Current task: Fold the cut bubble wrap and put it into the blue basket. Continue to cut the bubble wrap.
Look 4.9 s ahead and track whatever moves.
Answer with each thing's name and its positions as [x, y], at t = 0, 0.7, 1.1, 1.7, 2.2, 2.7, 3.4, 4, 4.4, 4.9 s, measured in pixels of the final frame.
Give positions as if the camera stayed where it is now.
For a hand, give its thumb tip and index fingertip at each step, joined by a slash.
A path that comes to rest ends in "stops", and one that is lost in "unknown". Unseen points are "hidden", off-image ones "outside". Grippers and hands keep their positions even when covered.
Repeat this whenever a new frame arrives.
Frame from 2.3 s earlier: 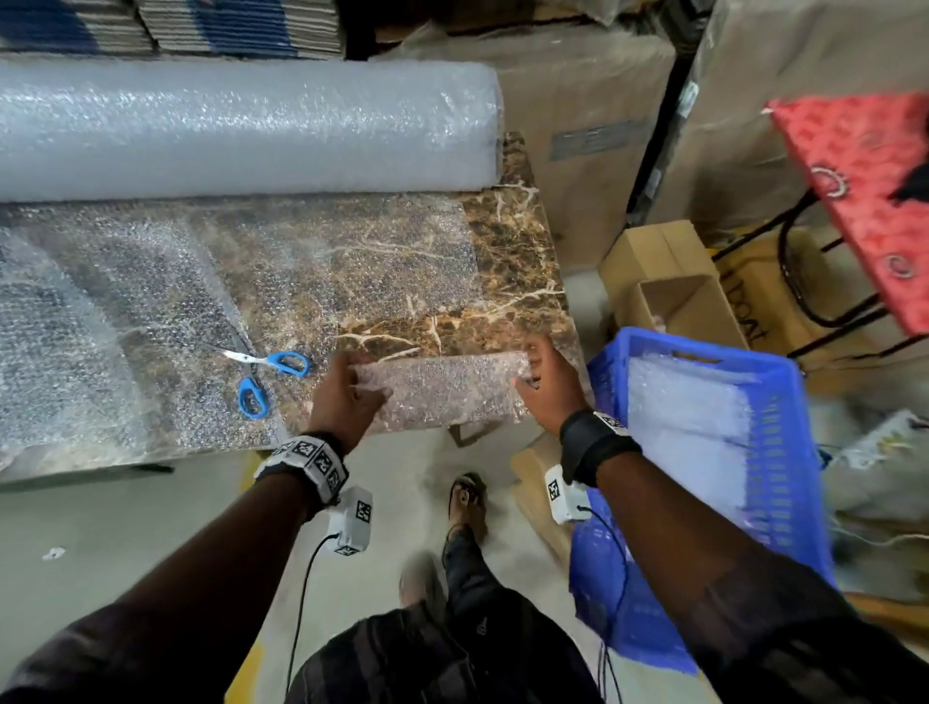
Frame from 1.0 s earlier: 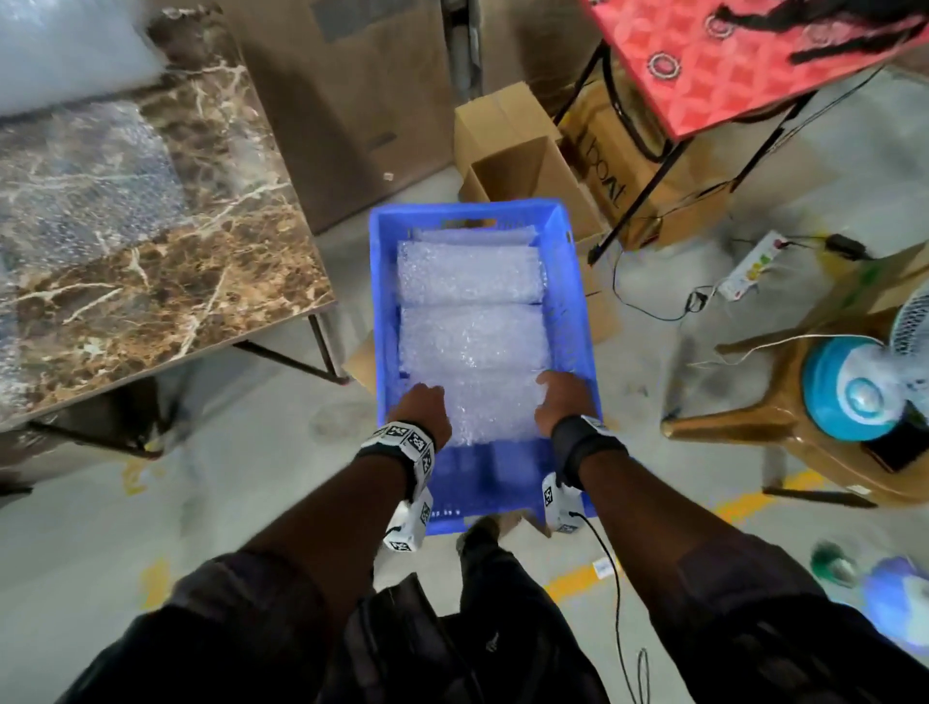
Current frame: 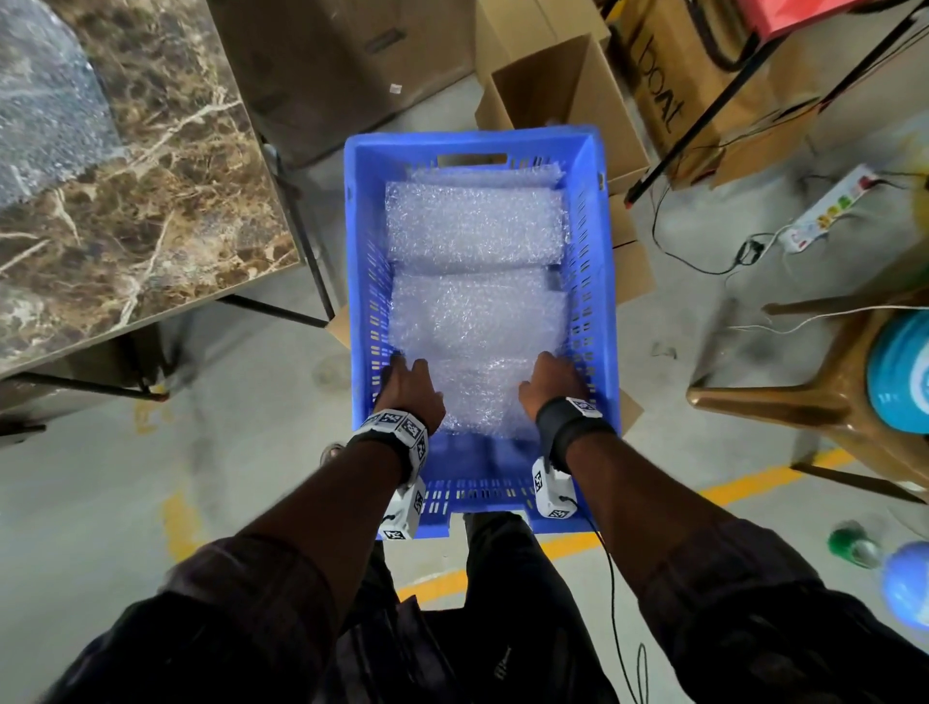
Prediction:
folded bubble wrap piece: [482, 395] [474, 387] [468, 404] [385, 492] hidden hidden hidden hidden hidden hidden
left hand: [439, 393]/[421, 368] [448, 412]/[443, 359] [439, 395]/[426, 355] [69, 474]/[86, 466] outside outside outside outside outside outside
right hand: [529, 383]/[542, 370] [496, 394]/[522, 352] [494, 382]/[516, 342] [165, 445]/[170, 424] outside outside outside outside outside outside

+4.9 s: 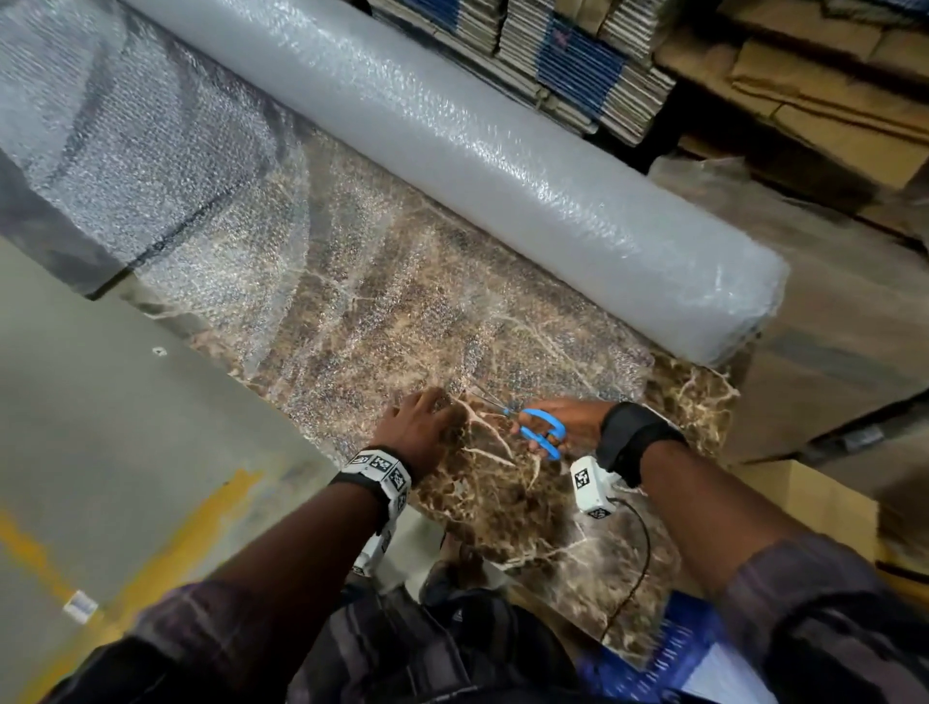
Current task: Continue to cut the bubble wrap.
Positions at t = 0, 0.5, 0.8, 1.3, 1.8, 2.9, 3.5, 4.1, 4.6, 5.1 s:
blue-handled scissors: [528, 422] [520, 413] [514, 410] [503, 403] [502, 402] [497, 399] [490, 393] stops
right hand: [512, 421]/[516, 434] [511, 409]/[507, 424] [504, 405]/[500, 420] [488, 390]/[491, 412] [489, 393]/[493, 411] [480, 390]/[489, 412] [470, 383]/[482, 404] stops

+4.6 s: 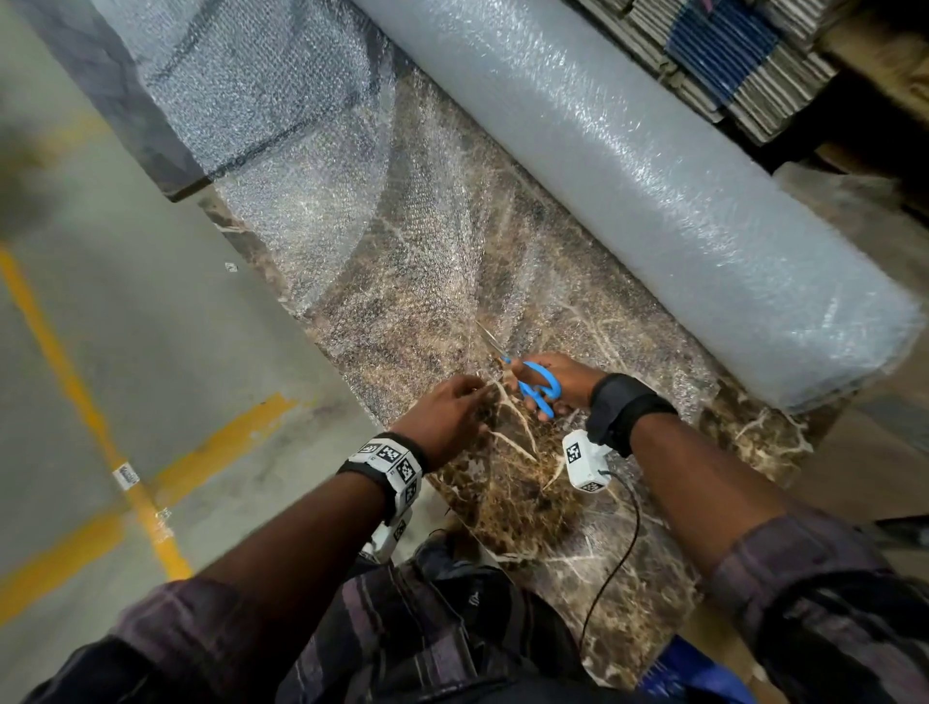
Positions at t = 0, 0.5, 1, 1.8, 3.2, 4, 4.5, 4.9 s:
blue-handled scissors: [525, 377] [526, 378] [509, 358] [507, 354] [481, 320] [471, 308] [459, 296] [454, 287]
left hand: [483, 417]/[497, 384] [482, 416]/[495, 384] [482, 417]/[492, 386] [477, 415]/[494, 387] [443, 387]/[417, 330] stops
right hand: [508, 359]/[513, 386] [504, 361]/[515, 389] [483, 337]/[500, 368] [479, 338]/[498, 368] [454, 307]/[479, 336] [446, 306]/[471, 325] [424, 276]/[454, 316] [422, 273]/[452, 305]

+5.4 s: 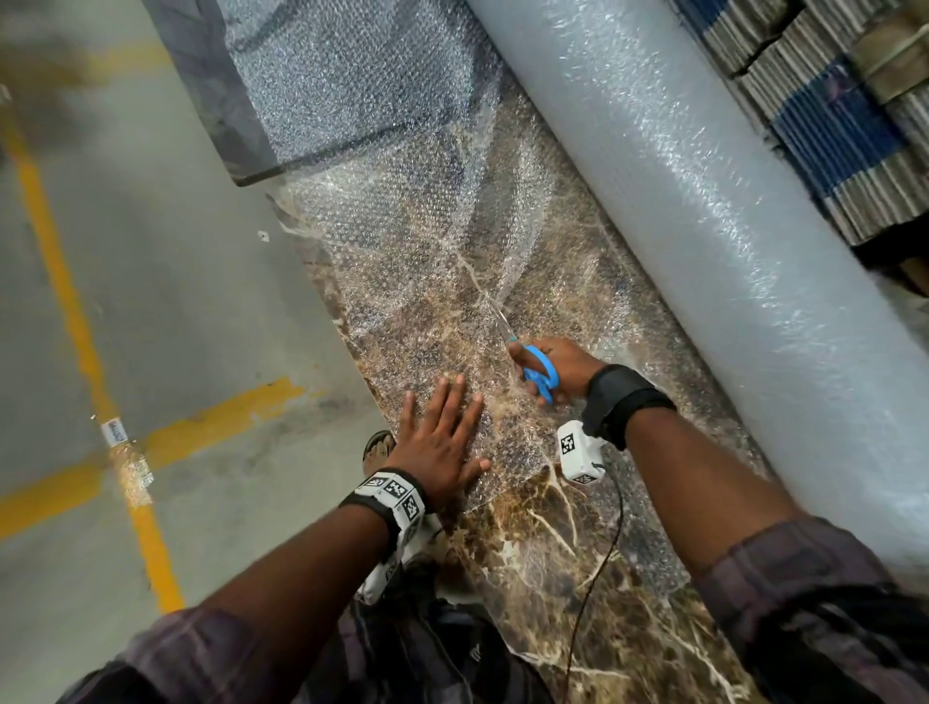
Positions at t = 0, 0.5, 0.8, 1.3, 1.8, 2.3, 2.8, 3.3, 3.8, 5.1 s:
blue-handled scissors: [531, 360] [524, 347] [522, 345] [554, 390] [494, 419] [442, 377] [335, 375] [266, 390] [276, 379] [317, 345]
left hand: [491, 456]/[477, 395] [490, 456]/[476, 396] [489, 458]/[477, 396] [491, 442]/[479, 385] [385, 368]/[409, 333] [335, 347]/[364, 340] [343, 319]/[354, 318] [362, 317]/[357, 312] [371, 312]/[372, 311] [367, 317]/[376, 314]
right hand: [506, 346]/[520, 374] [498, 325]/[513, 362] [498, 337]/[518, 362] [524, 392]/[545, 383] [494, 425]/[510, 397] [430, 372]/[464, 367] [324, 340]/[329, 364] [255, 359]/[259, 382] [274, 348]/[269, 376] [320, 315]/[306, 341]

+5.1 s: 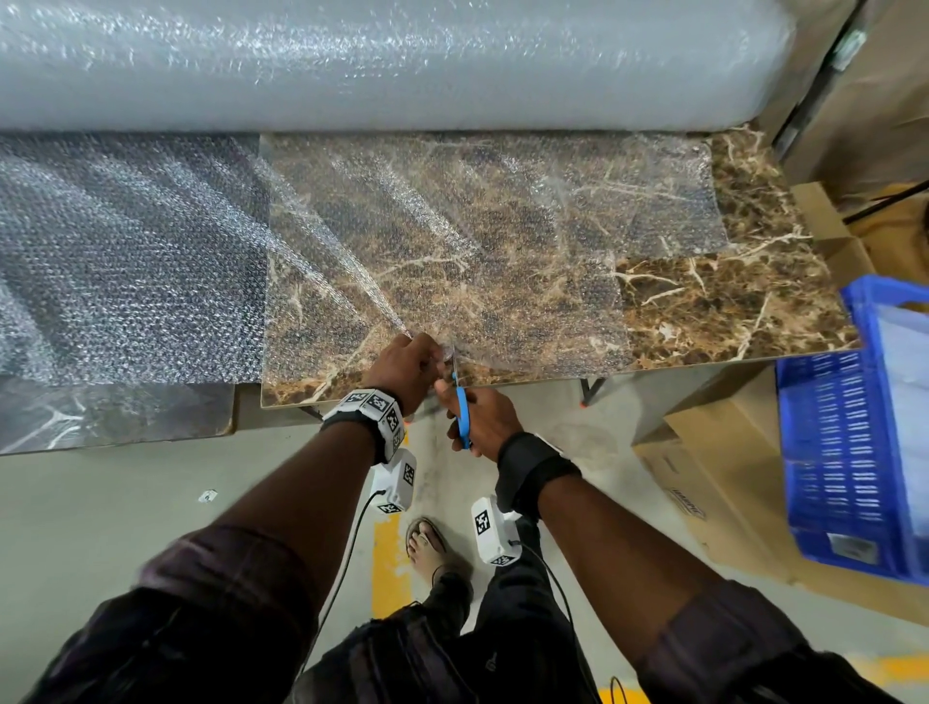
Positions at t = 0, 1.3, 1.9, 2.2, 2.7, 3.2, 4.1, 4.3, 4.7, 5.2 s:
blue-handled scissors: [460, 399] [461, 382] [460, 365] [454, 358] [458, 352] [455, 337] [455, 321] [456, 316] [457, 317] [456, 307]
right hand: [438, 383]/[448, 412] [438, 365]/[452, 402] [435, 338]/[447, 385] [427, 340]/[441, 383] [435, 324]/[442, 375] [429, 313]/[441, 364] [432, 294]/[440, 344] [428, 290]/[441, 341] [433, 288]/[441, 339] [432, 280]/[443, 328]

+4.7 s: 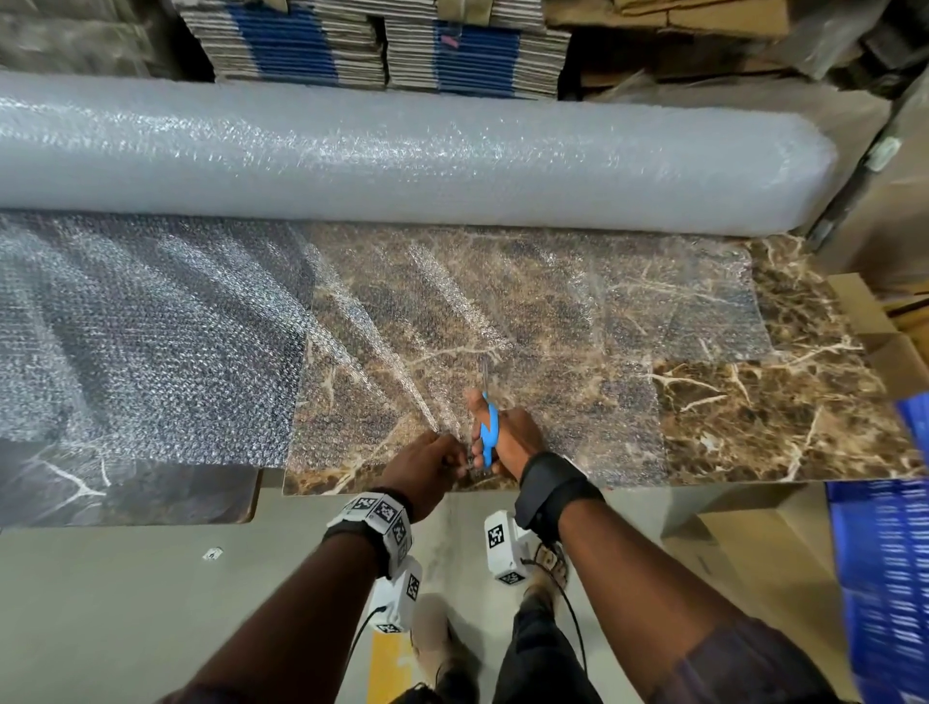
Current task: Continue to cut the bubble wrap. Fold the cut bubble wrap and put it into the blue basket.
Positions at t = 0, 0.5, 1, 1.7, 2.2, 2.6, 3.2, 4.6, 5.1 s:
blue-handled scissors: [489, 420] [489, 410] [493, 418] [467, 411] [407, 407] [419, 413] stops
folded bubble wrap piece: hidden hidden hidden [573, 424] [573, 424] [573, 424] [580, 418] [599, 434] [591, 420]
left hand: [460, 467]/[462, 461] [462, 469]/[463, 463] [461, 468]/[465, 463] [464, 484]/[471, 470] [451, 557]/[456, 499] [427, 522]/[448, 486] [492, 501]/[510, 452] [532, 445]/[534, 437] [524, 408]/[519, 398]
right hand: [468, 390]/[471, 439] [467, 381]/[474, 429] [471, 396]/[479, 438] [429, 422]/[467, 417] [404, 421]/[422, 401] [442, 429]/[441, 401] [558, 456]/[573, 429] [658, 441]/[665, 446] [647, 396]/[644, 384]

